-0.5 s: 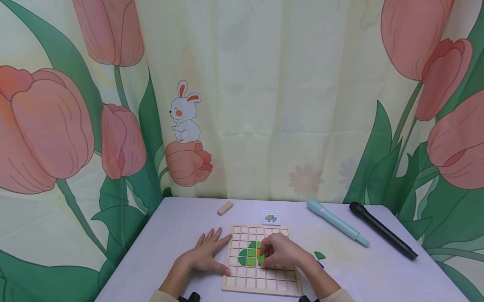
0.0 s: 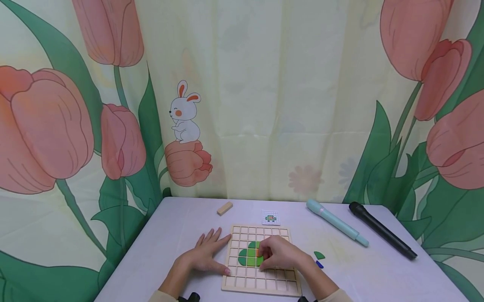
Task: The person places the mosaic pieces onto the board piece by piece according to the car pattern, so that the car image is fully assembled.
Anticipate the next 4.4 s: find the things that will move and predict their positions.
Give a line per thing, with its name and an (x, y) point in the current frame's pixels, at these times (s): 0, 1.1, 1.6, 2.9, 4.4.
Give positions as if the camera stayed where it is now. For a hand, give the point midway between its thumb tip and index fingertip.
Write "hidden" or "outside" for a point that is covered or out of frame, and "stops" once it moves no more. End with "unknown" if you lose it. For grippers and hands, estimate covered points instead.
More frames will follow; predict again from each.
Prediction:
right hand: (261, 266) (266, 256) (286, 246) (319, 275) (316, 269)

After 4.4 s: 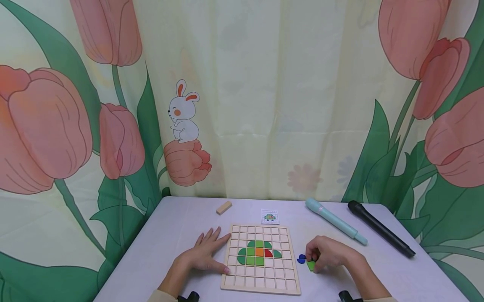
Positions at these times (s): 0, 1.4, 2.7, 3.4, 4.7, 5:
light green square tile: (312, 265) (279, 236) (269, 259) stops
right hand: (315, 268) (281, 239) (272, 263) (271, 266) (278, 252) (286, 246)

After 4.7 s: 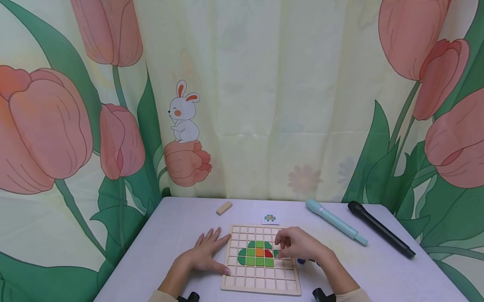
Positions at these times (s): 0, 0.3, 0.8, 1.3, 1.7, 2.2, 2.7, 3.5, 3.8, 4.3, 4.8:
dark green quarter-circle tile: (318, 255) (318, 255) (318, 255) (317, 253) (316, 253) (317, 249) (303, 239) (283, 250) (281, 254) (279, 261) (278, 262)
right hand: (279, 253) (287, 247) (304, 247) (318, 255) (320, 256) (319, 253) (305, 242) (285, 253) (284, 257) (281, 262) (282, 265)

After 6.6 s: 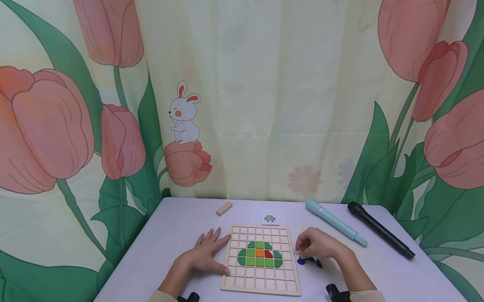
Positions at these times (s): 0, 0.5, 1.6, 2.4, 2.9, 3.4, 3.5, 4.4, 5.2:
blue half-circle tile: (301, 258) (301, 256) (292, 239) (273, 244) (260, 255) (248, 270) stops
right hand: (302, 256) (306, 259) (292, 243) (273, 249) (261, 257) (251, 271) (251, 272) (248, 274) (257, 264)

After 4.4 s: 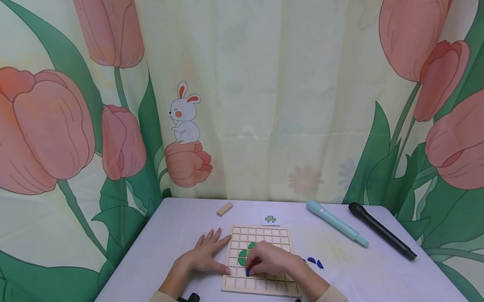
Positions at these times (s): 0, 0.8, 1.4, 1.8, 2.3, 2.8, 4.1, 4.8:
blue half-circle tile: (302, 260) (302, 260) (302, 260) (302, 260) (302, 260) (300, 258) (287, 240) (268, 241)
right hand: (249, 274) (258, 265) (282, 244) (293, 242) (302, 257) (304, 261) (287, 243) (271, 241)

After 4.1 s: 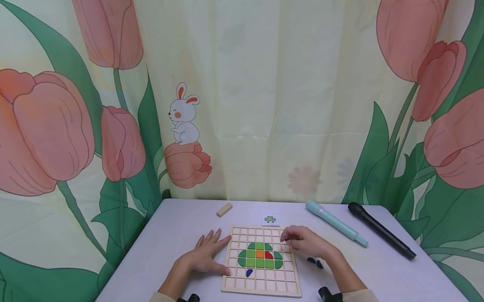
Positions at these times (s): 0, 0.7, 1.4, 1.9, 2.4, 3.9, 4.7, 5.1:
blue half-circle tile: (287, 240) (268, 241) (258, 252) (255, 267) (252, 273) stops
right hand: (286, 243) (270, 241) (262, 253) (259, 268) (256, 274) (254, 276) (267, 248) (283, 240)

